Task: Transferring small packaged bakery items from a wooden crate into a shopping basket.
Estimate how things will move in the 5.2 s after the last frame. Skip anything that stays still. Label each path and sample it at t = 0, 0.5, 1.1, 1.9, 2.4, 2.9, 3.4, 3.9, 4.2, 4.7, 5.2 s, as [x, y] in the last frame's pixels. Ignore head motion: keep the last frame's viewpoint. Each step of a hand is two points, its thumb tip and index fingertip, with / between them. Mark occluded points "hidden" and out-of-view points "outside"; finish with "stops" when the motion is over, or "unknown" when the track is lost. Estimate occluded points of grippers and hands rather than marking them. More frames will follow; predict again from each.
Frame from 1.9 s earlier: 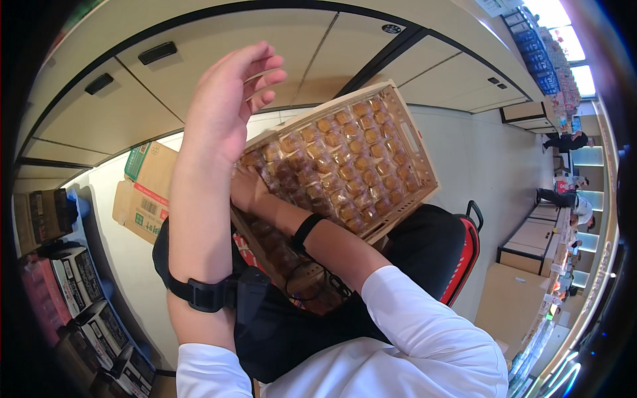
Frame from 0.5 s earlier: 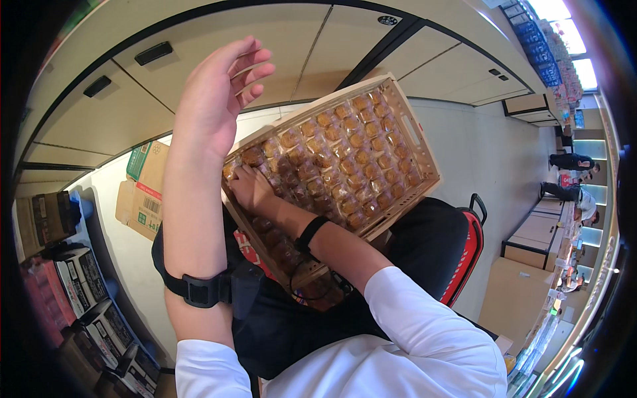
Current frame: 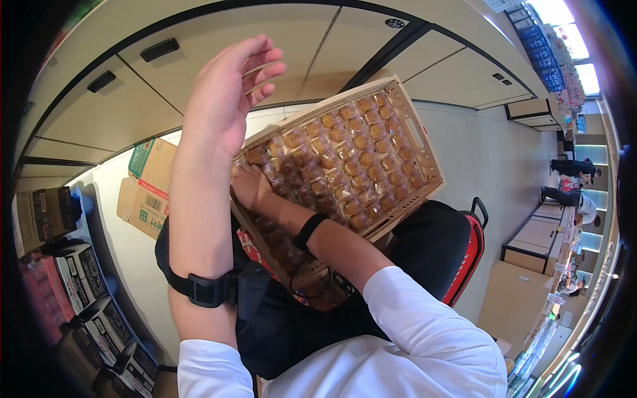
left hand: [261, 40]/[267, 44] [253, 41]/[262, 46] [259, 41]/[267, 45] [247, 42]/[254, 48] unknown
right hand: [235, 186]/[235, 187] [234, 187]/[236, 187] [235, 187]/[236, 189] [246, 171]/[242, 159] [242, 192]/[241, 164] [241, 180]/[239, 164] [308, 124]/[301, 127] [497, 224]/[493, 221] [435, 263]/[438, 269] [400, 266]/[410, 274] [401, 267]/[405, 264]

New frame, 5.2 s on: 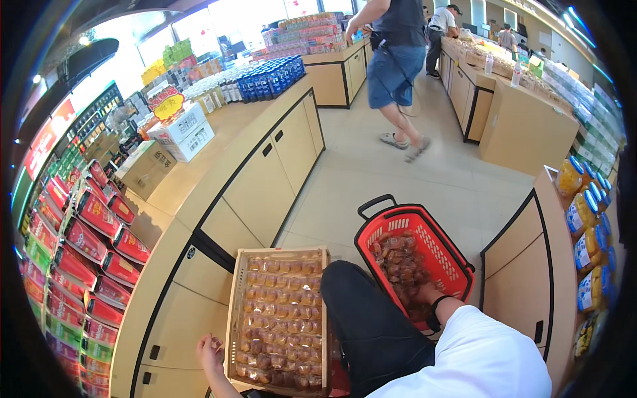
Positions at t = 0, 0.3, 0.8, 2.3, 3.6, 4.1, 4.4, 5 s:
handful of wrapped pastries: hidden hidden hidden [415, 299] [337, 226] [235, 322] [239, 329] [228, 331]
left hand: [207, 335]/[208, 337] [205, 334]/[206, 336] [204, 333]/[206, 333] [202, 336]/[205, 335] [213, 326]/[219, 325] [219, 327]/[237, 319] [225, 329]/[238, 318] [213, 329]/[223, 317]
right hand: [410, 291]/[416, 283] [410, 291]/[417, 280] [399, 304]/[401, 302] [402, 304]/[407, 295] [339, 212]/[330, 213] [230, 299]/[223, 312] [227, 318]/[228, 314] [237, 333]/[226, 310]

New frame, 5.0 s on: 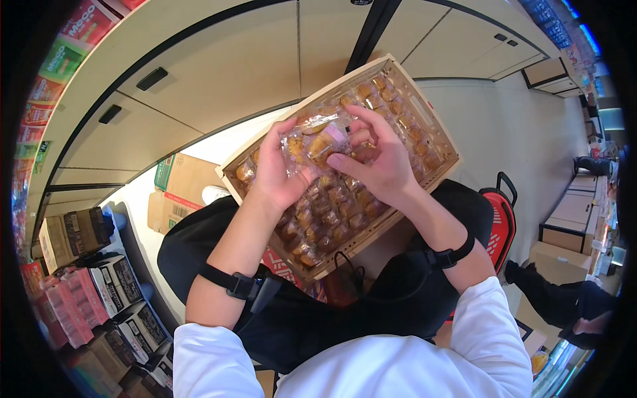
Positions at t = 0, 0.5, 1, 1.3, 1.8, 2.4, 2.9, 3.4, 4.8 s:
small wrapped pastry: [362, 145] [326, 172] [319, 207] [312, 209] [306, 214] [310, 216] [307, 216] [309, 217] [309, 222]
handful of wrapped pastries: [316, 141] [248, 113] [227, 100] [221, 99] [218, 100] [222, 99] stops
left hand: [291, 117]/[323, 114] [225, 101]/[249, 90] [199, 94]/[227, 77] [194, 94]/[224, 76] [187, 94]/[220, 74] [192, 92]/[225, 72] stops
right hand: [333, 163]/[348, 114] [333, 168]/[334, 160] [323, 206]/[330, 200] [313, 212]/[323, 202] [305, 217]/[314, 203] [312, 216]/[320, 207] [304, 213]/[307, 196] [310, 207]/[314, 190] [310, 212]/[303, 191]

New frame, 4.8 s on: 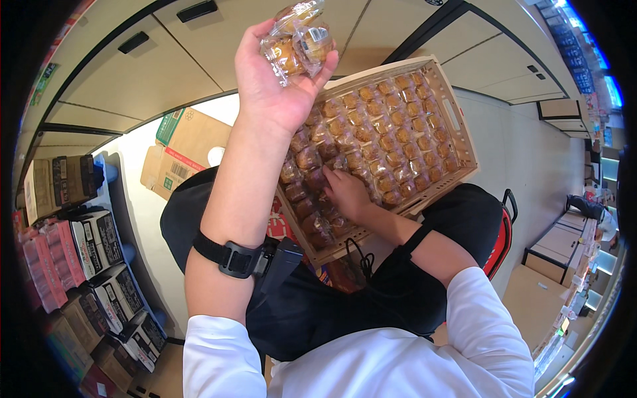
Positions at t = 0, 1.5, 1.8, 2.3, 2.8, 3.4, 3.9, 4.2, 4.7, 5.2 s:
small wrapped pastry: hidden hidden hidden [397, 101] [394, 132] [352, 199] [342, 216] [341, 220] stops
small wrapped pastry: hidden hidden hidden hidden [363, 112] [344, 95] stops
handful of wrapped pastries: [297, 44] [280, 45] [280, 48] [359, 113] [345, 96] [337, 78] [341, 74] stops
left hand: [270, 24]/[304, 20] [261, 30]/[294, 28] [261, 27]/[289, 33] [373, 77]/[380, 89] [357, 62]/[366, 77] [338, 43]/[350, 62] [342, 37]/[353, 56] stops
right hand: [329, 190]/[326, 167] [321, 191]/[315, 181] [316, 193]/[305, 179] [428, 103]/[391, 105] [404, 120]/[381, 118] [350, 213]/[353, 194] [347, 217]/[355, 205] [347, 221]/[351, 208] [344, 215]/[351, 208] [339, 213]/[350, 211]

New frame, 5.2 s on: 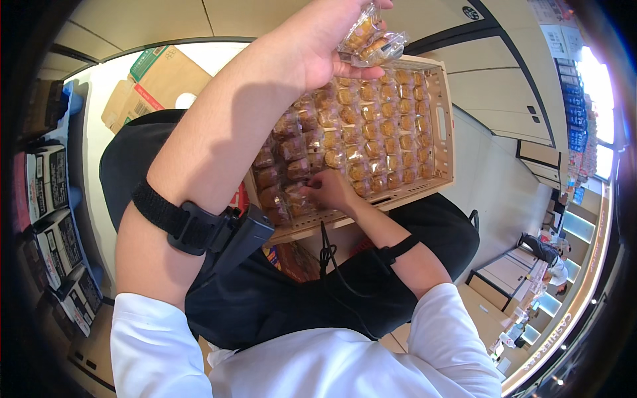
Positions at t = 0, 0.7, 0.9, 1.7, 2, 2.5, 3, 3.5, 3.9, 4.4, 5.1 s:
small wrapped pastry: [381, 50] [378, 51] [384, 62] [349, 154] [329, 166] [305, 209] [305, 210] [304, 210] [304, 210] [304, 210] hidden
handful of wrapped pastries: [366, 36] [365, 36] [372, 48] hidden hidden hidden hidden hidden hidden hidden hidden
small wrapped pastry: hidden hidden hidden [371, 82] [368, 76] [368, 77] [368, 77] [376, 77] [359, 142] [341, 140] [307, 93]
left hand: [384, 2]/[387, 24] [385, 3]/[387, 25] [397, 13]/[395, 36] [412, 85]/[410, 83] [412, 69]/[406, 69] [412, 71]/[407, 70] [409, 69]/[405, 67] [410, 71]/[403, 73] [424, 54]/[403, 61] [413, 12]/[402, 27] outside
right hand: [303, 191]/[314, 192] [289, 220]/[283, 211] [293, 194]/[286, 188] [357, 134]/[334, 141] [318, 174]/[316, 159] [305, 223]/[300, 209] [306, 209]/[310, 198] [315, 165]/[320, 167] [375, 123]/[351, 122] [353, 127]/[340, 121] [308, 78]/[316, 77]

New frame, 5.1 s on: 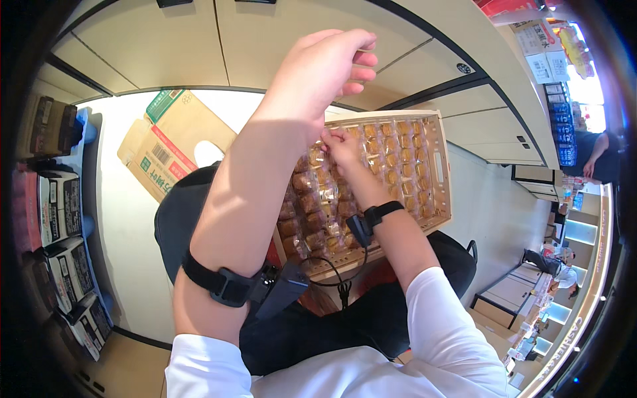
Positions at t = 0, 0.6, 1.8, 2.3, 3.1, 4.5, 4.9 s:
right hand: [321, 133]/[328, 131] [313, 139]/[328, 131] [310, 148]/[319, 136] [317, 149]/[321, 132] [316, 138]/[319, 130] [272, 172]/[279, 142] unknown

